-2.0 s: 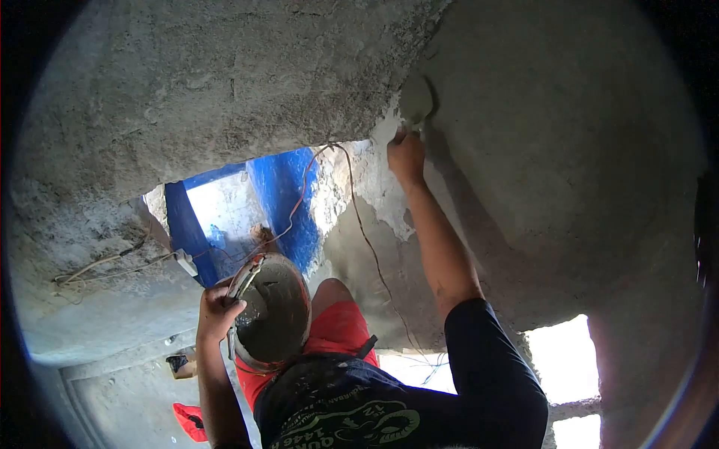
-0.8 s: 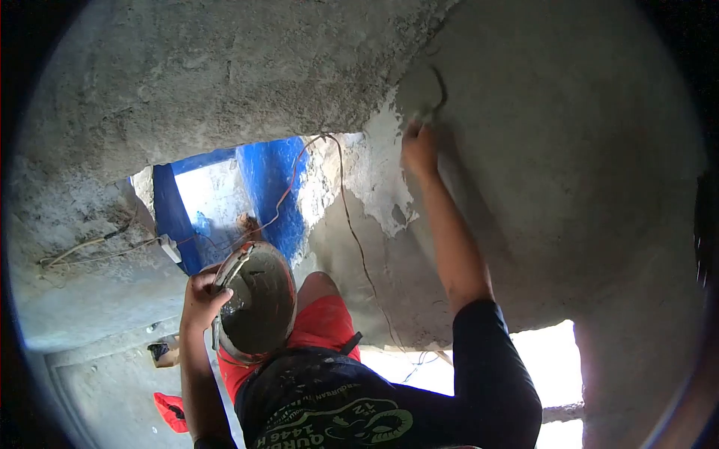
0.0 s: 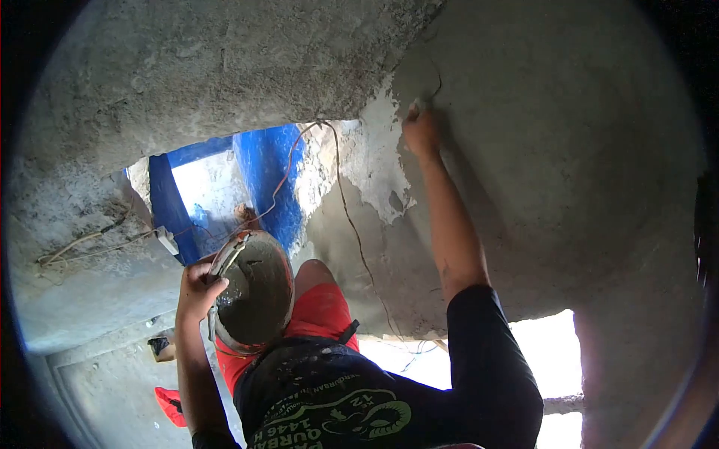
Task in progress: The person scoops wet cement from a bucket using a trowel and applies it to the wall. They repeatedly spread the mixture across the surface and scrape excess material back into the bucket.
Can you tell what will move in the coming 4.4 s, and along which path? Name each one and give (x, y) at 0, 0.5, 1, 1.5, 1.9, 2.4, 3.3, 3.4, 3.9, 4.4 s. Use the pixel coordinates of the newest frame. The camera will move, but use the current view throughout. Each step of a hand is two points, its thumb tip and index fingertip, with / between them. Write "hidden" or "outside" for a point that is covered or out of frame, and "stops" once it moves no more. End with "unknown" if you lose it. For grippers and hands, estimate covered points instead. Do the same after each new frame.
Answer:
cement bucket: (253, 292) (246, 293) (241, 296) (247, 293) (242, 295) (242, 295) (244, 297) (244, 296) (237, 285) (225, 280)
metal trowel: (419, 88) (421, 88) (390, 123) (396, 121) (401, 120) (389, 128) (388, 178) (384, 201) (356, 284) (279, 283)
left hand: (223, 283)/(223, 276) (222, 285)/(220, 273) (215, 293)/(212, 289) (217, 289)/(214, 277) (211, 290)/(210, 288) (213, 292)/(213, 274) (209, 297)/(209, 270) (205, 296)/(207, 277) (195, 269)/(198, 253) (182, 261)/(186, 255)
right hand: (410, 112)/(412, 118) (417, 116)/(418, 120) (385, 146)/(389, 145) (389, 154)/(397, 149) (395, 152)/(400, 145) (390, 152)/(395, 149) (385, 212)/(389, 205) (388, 238)/(382, 236) (373, 313)/(358, 310) (316, 296)/(311, 300)

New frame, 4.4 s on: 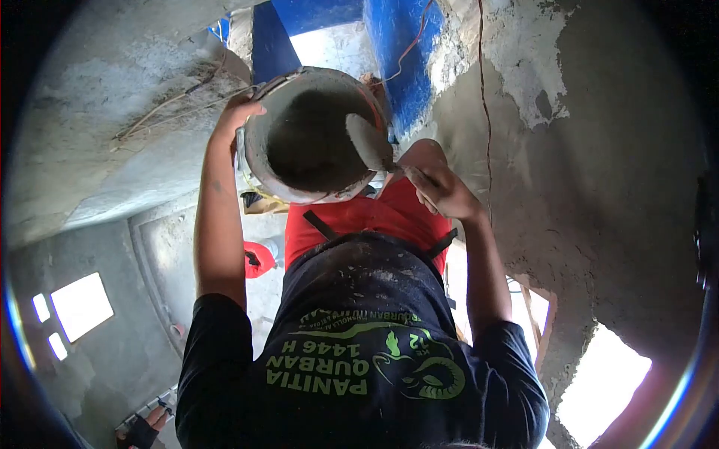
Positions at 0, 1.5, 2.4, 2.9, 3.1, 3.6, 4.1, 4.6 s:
cement bucket: (313, 136) (321, 135) (340, 133) (339, 137) (340, 139) (340, 140) (328, 136) (314, 127)
metal trowel: (376, 150) (408, 147) (469, 98) (572, 22) (581, 47) (566, 50) (574, 69) (379, 163)
left hand: (262, 111)/(270, 105) (274, 106)/(280, 104) (305, 99)/(310, 98) (299, 101)/(306, 98) (298, 105)/(301, 105) (302, 104)/(304, 105) (293, 101)/(295, 103) (274, 92)/(278, 91)
right hand: (417, 179)/(410, 182) (459, 167)/(458, 148) (510, 169)/(494, 138) (554, 79)/(575, 51) (553, 100)/(578, 70) (551, 91)/(566, 66) (562, 110)/(568, 99) (406, 210)/(402, 196)

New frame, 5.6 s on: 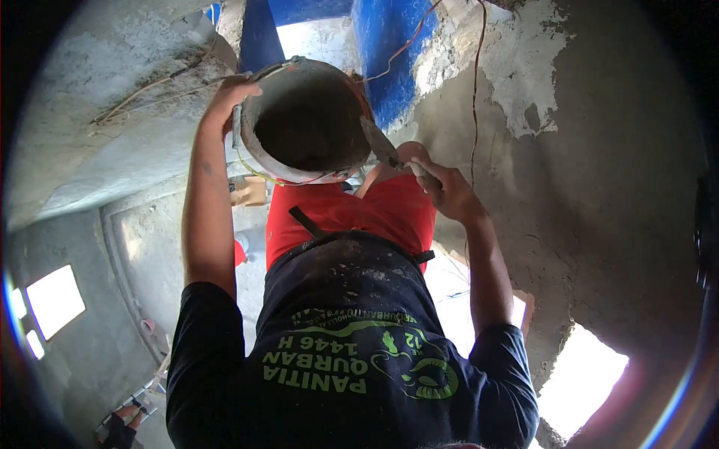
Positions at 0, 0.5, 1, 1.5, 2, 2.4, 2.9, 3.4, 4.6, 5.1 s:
cement bucket: (306, 121) (319, 124) (323, 124) (317, 122) (309, 125) (330, 138) (338, 145) (346, 147) (350, 147) (345, 139)
metal trowel: (386, 150) (415, 163) (565, 54) (558, 68) (496, 107) (393, 160) (371, 196) (378, 205) (346, 174) (443, 133)
left hand: (257, 88)/(261, 87) (281, 85)/(286, 83) (278, 87)/(286, 85) (269, 91)/(280, 84) (263, 94)/(266, 94) (304, 102)/(302, 100) (321, 107)/(322, 100) (337, 108)/(335, 102) (341, 109)/(338, 107) (321, 98)/(318, 99)
right hand: (424, 176)/(419, 157) (464, 196)/(437, 195) (541, 107)/(562, 86) (524, 111)/(553, 91) (487, 155)/(499, 140) (440, 177)/(442, 164) (424, 201)/(415, 189) (428, 192)/(433, 198) (388, 163)/(392, 179) (468, 192)/(445, 170)

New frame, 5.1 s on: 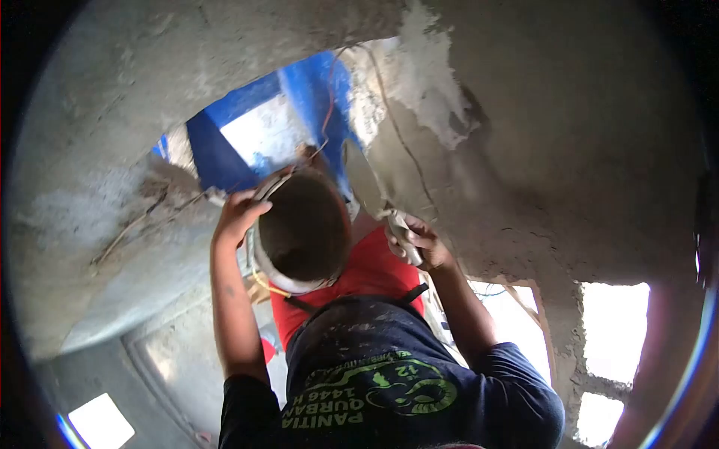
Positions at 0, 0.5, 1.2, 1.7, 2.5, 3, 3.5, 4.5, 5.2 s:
cement bucket: (301, 229) (303, 231) (301, 232) (297, 233) (293, 238) (293, 243) (290, 237) stops
metal trowel: (372, 191) (446, 54) (454, 56) (467, 51) (324, 247) (289, 260) (319, 258) (433, 49) (434, 29)
left hand: (268, 204)/(267, 205) (267, 207)/(270, 205) (264, 210)/(265, 206) (257, 215)/(261, 206) (258, 227)/(257, 225) (256, 237)/(259, 226) (254, 227)/(256, 211) (244, 233)/(246, 211) (250, 230)/(253, 212)
right hand: (412, 230)/(389, 219) (437, 111)/(451, 84) (445, 113)/(458, 77) (455, 105)/(468, 69) (361, 244)/(355, 237) (310, 257)/(314, 257) (368, 257)/(357, 270) (413, 92)/(436, 66) (427, 76)/(446, 46)

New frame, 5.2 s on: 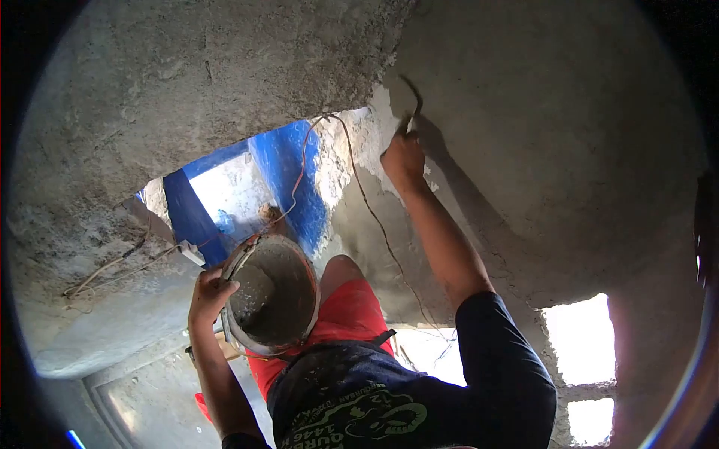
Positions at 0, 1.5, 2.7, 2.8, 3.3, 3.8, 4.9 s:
cement bucket: (270, 295) (269, 298) (272, 297) (271, 297) (269, 296) (260, 299) (246, 282)
metal trowel: (402, 103) (402, 111) (407, 109) (400, 134) (419, 137) (385, 202) (319, 302)
left hand: (235, 286)/(237, 269) (232, 287)/(233, 272) (235, 285)/(233, 285) (233, 286)/(231, 287) (231, 286)/(233, 283) (222, 295)/(223, 280) (202, 265)/(203, 262)
right hand: (394, 147)/(412, 119) (401, 160)/(410, 138) (412, 145)/(414, 140) (404, 157)/(405, 154) (427, 172)/(433, 161) (404, 233)/(405, 218) (353, 314)/(349, 306)

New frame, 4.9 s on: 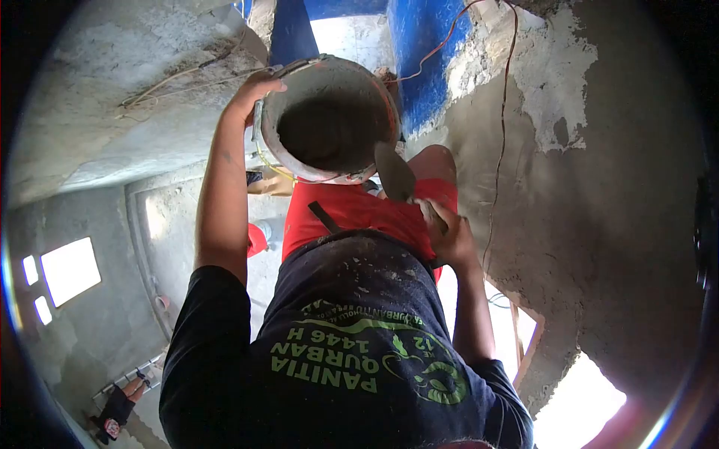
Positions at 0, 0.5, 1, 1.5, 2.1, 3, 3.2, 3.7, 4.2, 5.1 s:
cement bucket: (328, 120) (334, 127) (351, 148) (355, 146) (362, 140) (351, 142) (355, 144) (351, 142) (348, 143) (339, 143)
metal trowel: (399, 180) (416, 169) (368, 167) (342, 172) (516, 123) (582, 70) (582, 64) (589, 104) (558, 93) (493, 164)
left hand: (282, 85)/(287, 83) (287, 94)/(292, 94) (319, 121)/(326, 112) (331, 115)/(335, 110) (331, 99)/(336, 96) (314, 108)/(322, 95) (318, 109)/(327, 97) (314, 111)/(322, 101) (314, 112)/(321, 101) (303, 116)/(304, 106)
right hand: (429, 214)/(429, 203) (443, 215)/(451, 201) (406, 170)/(402, 162) (379, 170)/(385, 180) (512, 190)/(502, 159) (543, 120)/(577, 95) (557, 101)/(578, 78) (557, 142)/(582, 117) (542, 117)/(552, 107) (483, 210)/(487, 196)

